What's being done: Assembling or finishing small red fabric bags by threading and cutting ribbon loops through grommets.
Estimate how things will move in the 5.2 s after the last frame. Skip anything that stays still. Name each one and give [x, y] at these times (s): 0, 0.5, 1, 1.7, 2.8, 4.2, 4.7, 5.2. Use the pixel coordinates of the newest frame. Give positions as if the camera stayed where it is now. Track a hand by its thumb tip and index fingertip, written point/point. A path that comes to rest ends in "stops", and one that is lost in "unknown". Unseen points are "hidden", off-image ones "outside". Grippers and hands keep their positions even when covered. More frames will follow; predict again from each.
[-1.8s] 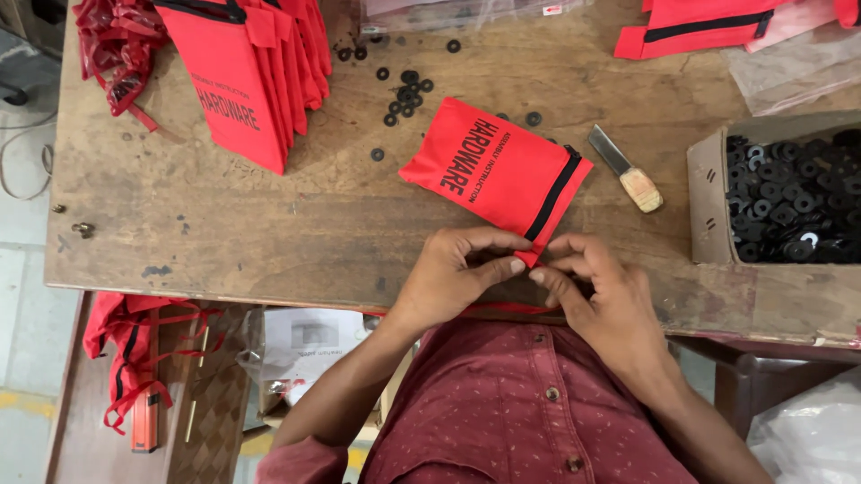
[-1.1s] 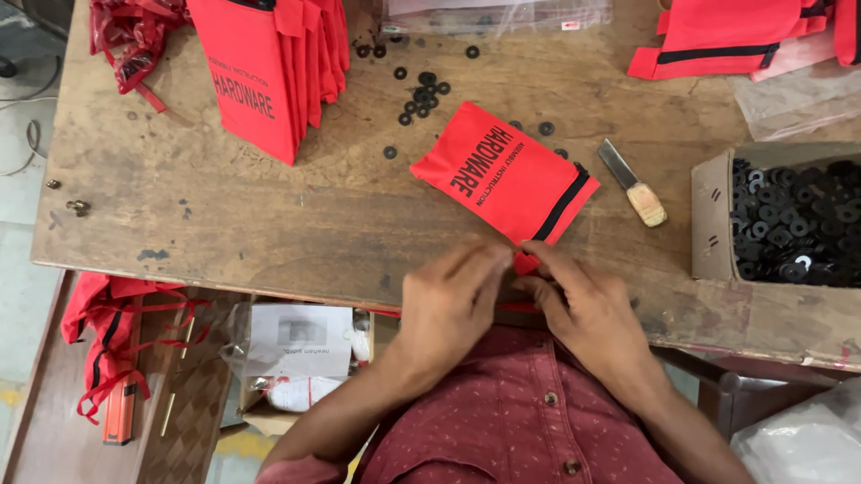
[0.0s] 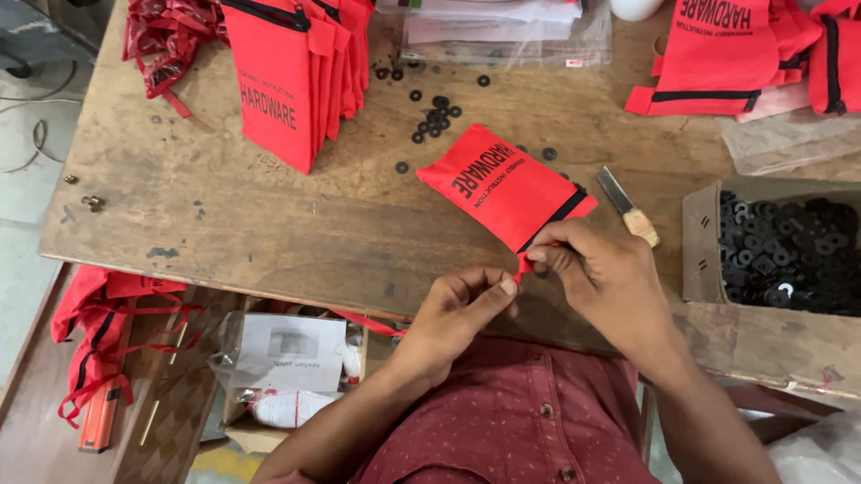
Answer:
red HARDWARE zip pouch: [507, 188] [482, 206] [603, 289] [603, 341] [607, 346] [594, 342] [562, 326] [601, 323]
long red ribbon: [519, 276] [517, 232] [526, 342] [557, 273] [509, 328] [574, 283] [554, 246] [552, 248]
left hand: [508, 286]/[518, 289] [501, 259]/[518, 230] [551, 297]/[577, 269] [546, 290]/[559, 269] [549, 276]/[569, 272] [576, 297]/[575, 278] [548, 270]/[560, 243] [542, 262]/[550, 244]
right hand: [541, 252]/[538, 239] [557, 258]/[548, 248] [572, 305]/[571, 283] [563, 241]/[555, 246] [572, 292]/[610, 261] [587, 262]/[596, 246] [584, 247]/[566, 239] [566, 263]/[589, 197]

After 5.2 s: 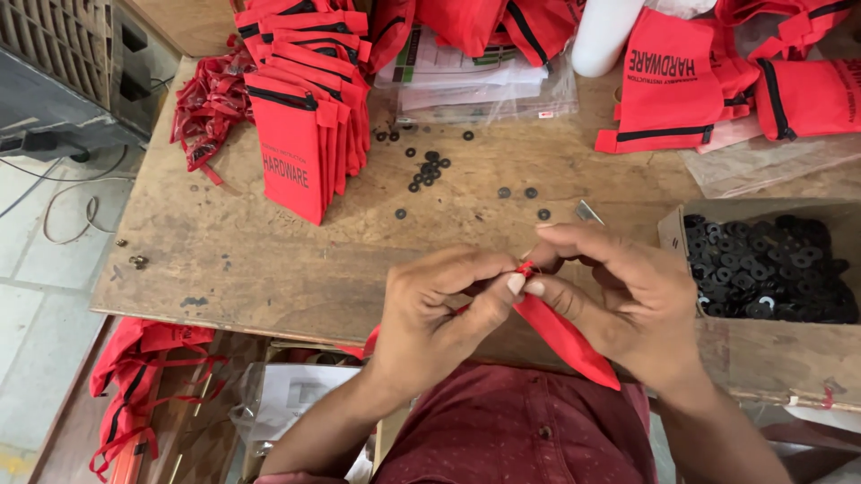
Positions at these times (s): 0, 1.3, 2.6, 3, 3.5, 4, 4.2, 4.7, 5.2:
red HARDWARE zip pouch: [568, 336] [547, 330] [555, 351] [568, 360] [560, 345] [541, 323] [539, 256] [529, 130] [532, 145]
small knife with wooden handle: [591, 214] [591, 214] [591, 214] [591, 214] [591, 214] [591, 214] [592, 221] [595, 234] [596, 242]
long red ribbon: [522, 272] [465, 304] [521, 279] [476, 347] [533, 288] [463, 308] [443, 314] [503, 280] [523, 296]
left hand: [513, 284]/[519, 268] [515, 285]/[518, 269] [517, 291]/[516, 274] [515, 288]/[533, 281] [515, 277]/[520, 274] [520, 286]/[523, 272] [507, 298]/[506, 275] [481, 321]/[499, 306] [514, 329]/[541, 270]
right hand: [538, 286]/[550, 228] [540, 281]/[571, 235] [537, 289]/[540, 264] [542, 300]/[554, 273] [584, 307]/[578, 309] [551, 344]/[568, 301] [575, 256]/[564, 212] [570, 197]/[547, 163] [619, 272]/[633, 267]

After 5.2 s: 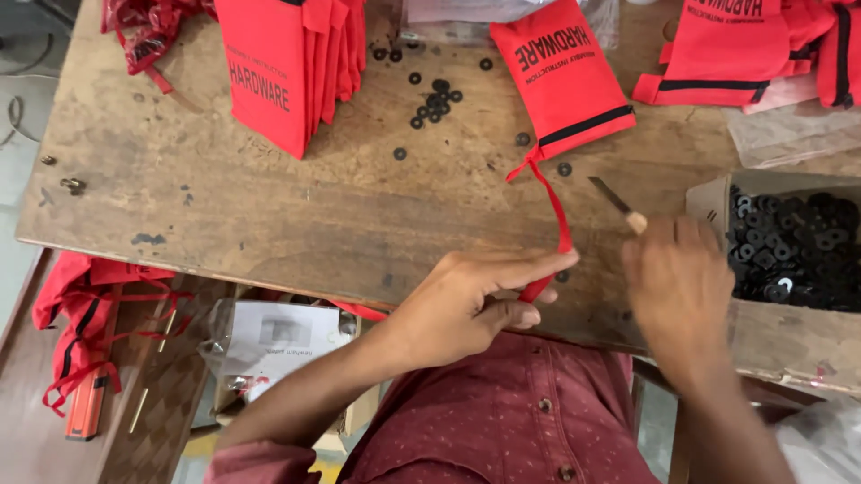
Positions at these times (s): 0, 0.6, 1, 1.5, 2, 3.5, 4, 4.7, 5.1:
small knife with wooden handle: [623, 210] [598, 289] [587, 311] [577, 325] [589, 341] [619, 304] [671, 279] [593, 212] [593, 212]
long red ribbon: [545, 276] [573, 272] [586, 285] [569, 311] [554, 333] [561, 298] [555, 301] [517, 284] [526, 288]
left hand: [529, 311]/[572, 248] [566, 317]/[611, 231] [572, 342]/[614, 241] [547, 364]/[571, 261] [538, 335]/[536, 306] [545, 306]/[514, 296] [527, 293]/[522, 281] [516, 298]/[503, 213] [506, 299]/[517, 227]
right hand: [635, 240]/[651, 236] [628, 306]/[603, 279] [609, 312]/[584, 295] [598, 338]/[559, 314] [604, 351]/[585, 332] [641, 315]/[635, 303] [683, 300]/[681, 283] [541, 280]/[561, 231] [566, 212]/[581, 164]

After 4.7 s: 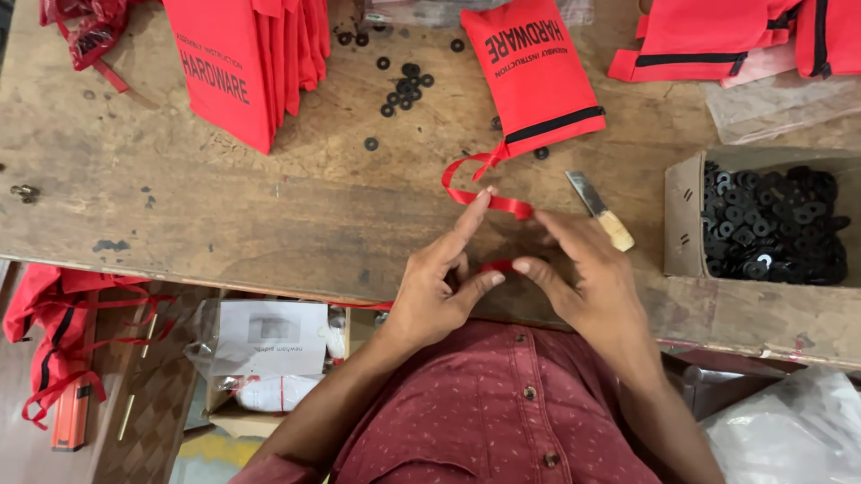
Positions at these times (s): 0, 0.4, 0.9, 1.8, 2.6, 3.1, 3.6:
red HARDWARE zip pouch: [534, 74] [534, 74] [538, 71] [404, 187] outside [5, 382] [67, 360]
long red ribbon: [498, 266] [506, 270] [504, 275] [470, 303] [518, 244] [495, 264] [469, 287]
left hand: [497, 281]/[482, 193] [487, 282]/[496, 207] [489, 250]/[471, 194] [417, 208]/[460, 234] outside [19, 380]/[12, 385] [79, 377]/[101, 363]
right hand: [522, 261]/[541, 210] [546, 189]/[561, 139] [588, 106]/[587, 77] [490, 308]/[478, 283] [606, 193]/[609, 193] unknown

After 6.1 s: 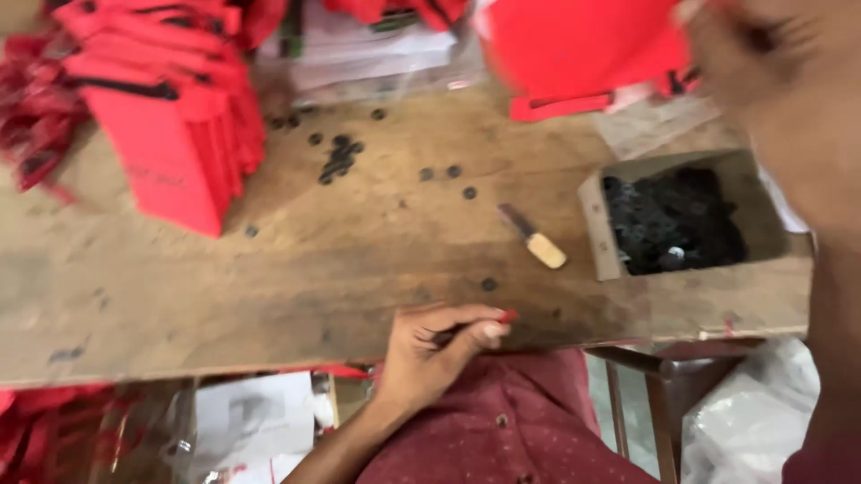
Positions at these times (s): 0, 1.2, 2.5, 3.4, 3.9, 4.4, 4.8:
red HARDWARE zip pouch: [585, 38] [422, 244] [422, 244] [441, 246] stops
long red ribbon: [503, 319] [493, 312] [490, 361] [510, 303] [515, 300] [514, 303] [506, 323]
left hand: [491, 327]/[498, 315] [481, 315]/[483, 309] [484, 338]/[454, 360] [477, 320]/[491, 301] [479, 323]/[487, 303] stops
right hand: [637, 44]/[661, 77] [502, 318]/[496, 301] [502, 355]/[505, 343] [525, 308]/[516, 299] [527, 306]/[517, 298] [529, 308]/[518, 301] [519, 333]/[522, 325]

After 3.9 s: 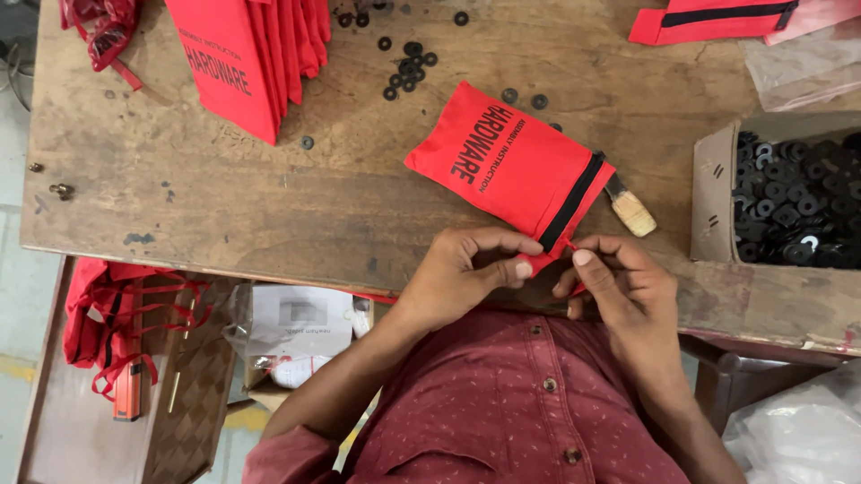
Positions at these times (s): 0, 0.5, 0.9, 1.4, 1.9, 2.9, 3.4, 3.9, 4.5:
red HARDWARE zip pouch: [511, 169] [517, 169] [514, 168] [511, 168] [509, 170] [517, 154] [552, 135] [484, 116] [475, 288]
long red ribbon: [570, 250] [569, 253] [556, 274] [543, 270] [513, 309] [380, 293] [411, 245] [444, 193] [525, 194]
left hand: [526, 270]/[538, 249] [531, 265]/[540, 248] [528, 264]/[536, 246] [529, 269]/[536, 247] [515, 259]/[521, 250] [506, 268]/[494, 239] unknown
right hand: [585, 259]/[573, 249] [585, 261]/[574, 251] [569, 287]/[573, 279] [548, 282]/[573, 245] [545, 277]/[571, 220] [517, 253]/[516, 235] [512, 234]/[506, 215] [502, 199]/[496, 187] [574, 170]/[577, 158]

